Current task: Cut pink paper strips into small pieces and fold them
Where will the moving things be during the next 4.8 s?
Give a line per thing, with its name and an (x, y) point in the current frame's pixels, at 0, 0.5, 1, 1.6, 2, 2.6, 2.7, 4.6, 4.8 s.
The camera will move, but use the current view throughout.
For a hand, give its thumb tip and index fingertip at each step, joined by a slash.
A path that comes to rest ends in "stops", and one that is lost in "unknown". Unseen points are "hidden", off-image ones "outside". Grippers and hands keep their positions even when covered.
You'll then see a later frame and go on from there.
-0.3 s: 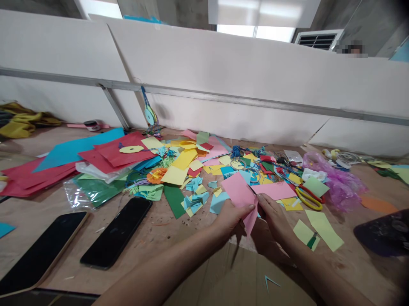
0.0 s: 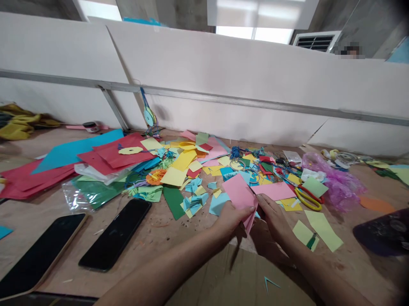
pink paper strip: (243, 202) (247, 208) (248, 211) (255, 220) (254, 220) (256, 218) (256, 218) (247, 203) (238, 194)
small pink-handled scissors: (257, 196) (257, 197) (258, 197) (259, 197) (260, 197) (261, 196) (261, 197) hidden (268, 186)
right hand: (257, 197)/(261, 209) (258, 196)/(258, 206) (258, 195)/(259, 205) (260, 195)/(256, 198) (260, 196)/(257, 195) (261, 194)/(257, 197) (261, 194)/(257, 199) unknown

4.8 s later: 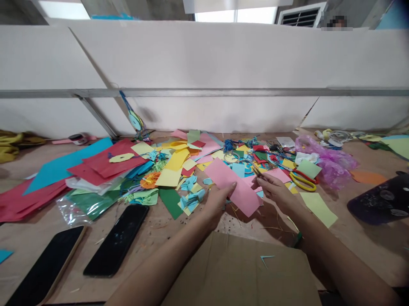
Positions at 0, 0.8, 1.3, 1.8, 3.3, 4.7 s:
small pink-handled scissors: (261, 174) (256, 183) (253, 184) (253, 185) (253, 185) (260, 183)
left hand: (238, 181)/(234, 182) (242, 186)/(238, 182) (244, 188)/(241, 182) (245, 189)/(242, 183) (247, 191)/(244, 185) (228, 176)/(229, 175)
right hand: (257, 178)/(255, 183) (254, 179)/(249, 183) (251, 184)/(248, 187) (251, 184)/(247, 188) (250, 184)/(256, 195) (250, 188)/(252, 181)

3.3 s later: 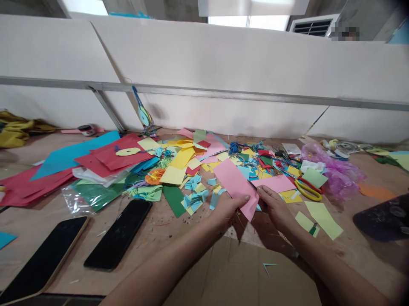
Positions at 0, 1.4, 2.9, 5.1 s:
pink paper strip: (236, 187) (233, 184) (232, 178) (218, 208)
small pink-handled scissors: (258, 190) (265, 189) (270, 180) (292, 221)
left hand: (253, 196)/(249, 189) (234, 179)/(234, 177) (240, 186)/(236, 190) (233, 220)/(229, 227)
right hand: (256, 189)/(261, 200) (255, 193)/(257, 186) (264, 183)/(264, 182) (238, 231)/(235, 227)

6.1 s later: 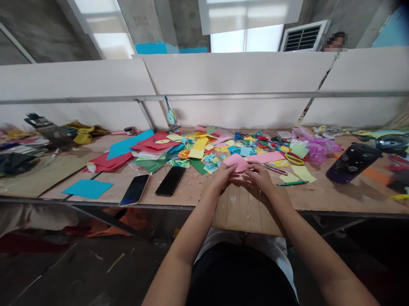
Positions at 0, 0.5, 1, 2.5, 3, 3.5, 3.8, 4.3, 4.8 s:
pink paper strip: (236, 162) (234, 159) (237, 162) (234, 160) (233, 159) (230, 157) (227, 155) (243, 162) (247, 166)
left hand: (240, 165)/(240, 166) (243, 167)/(243, 167) (245, 169)/(244, 168) (244, 167)/(240, 166) (243, 166)/(239, 165) (241, 164)/(238, 165) (241, 164)/(238, 166) (243, 166)/(243, 168) (245, 170)/(244, 174)

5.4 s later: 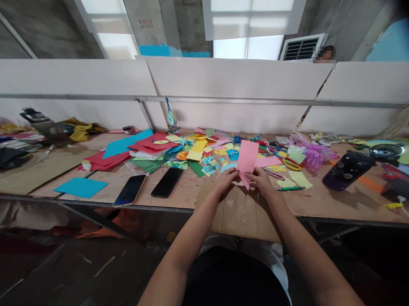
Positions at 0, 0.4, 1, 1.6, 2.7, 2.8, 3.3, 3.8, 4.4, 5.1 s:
pink paper strip: (247, 162) (247, 171) (252, 172) (248, 179) (251, 175) (247, 175) (244, 165) (245, 166) (243, 167) (250, 165)

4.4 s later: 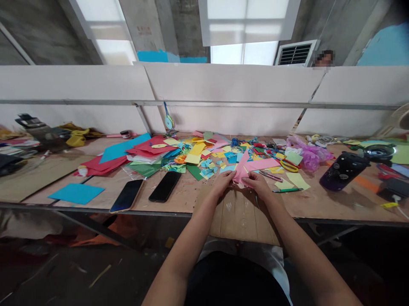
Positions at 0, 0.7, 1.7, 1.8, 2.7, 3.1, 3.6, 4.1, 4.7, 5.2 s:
pink paper strip: (242, 170) (248, 168) (251, 169) (252, 170) (253, 169) (251, 171) (247, 173) (246, 184) (243, 165) (248, 169)
left hand: (239, 171)/(236, 178) (241, 171)/(236, 179) (238, 172)/(236, 181) (240, 174)/(237, 181) (240, 174)/(237, 179) (245, 174)/(241, 180) (241, 176)/(236, 181) (242, 180)/(239, 184) (237, 171)/(233, 177) (237, 171)/(236, 178)
right hand: (242, 179)/(248, 181) (242, 178)/(248, 180) (246, 173)/(247, 174) (247, 173)/(247, 174) (248, 172)/(247, 174) (246, 173)/(245, 176) (256, 162)/(260, 154) (240, 177)/(243, 177) (257, 156)/(257, 162) (243, 171)/(245, 175)

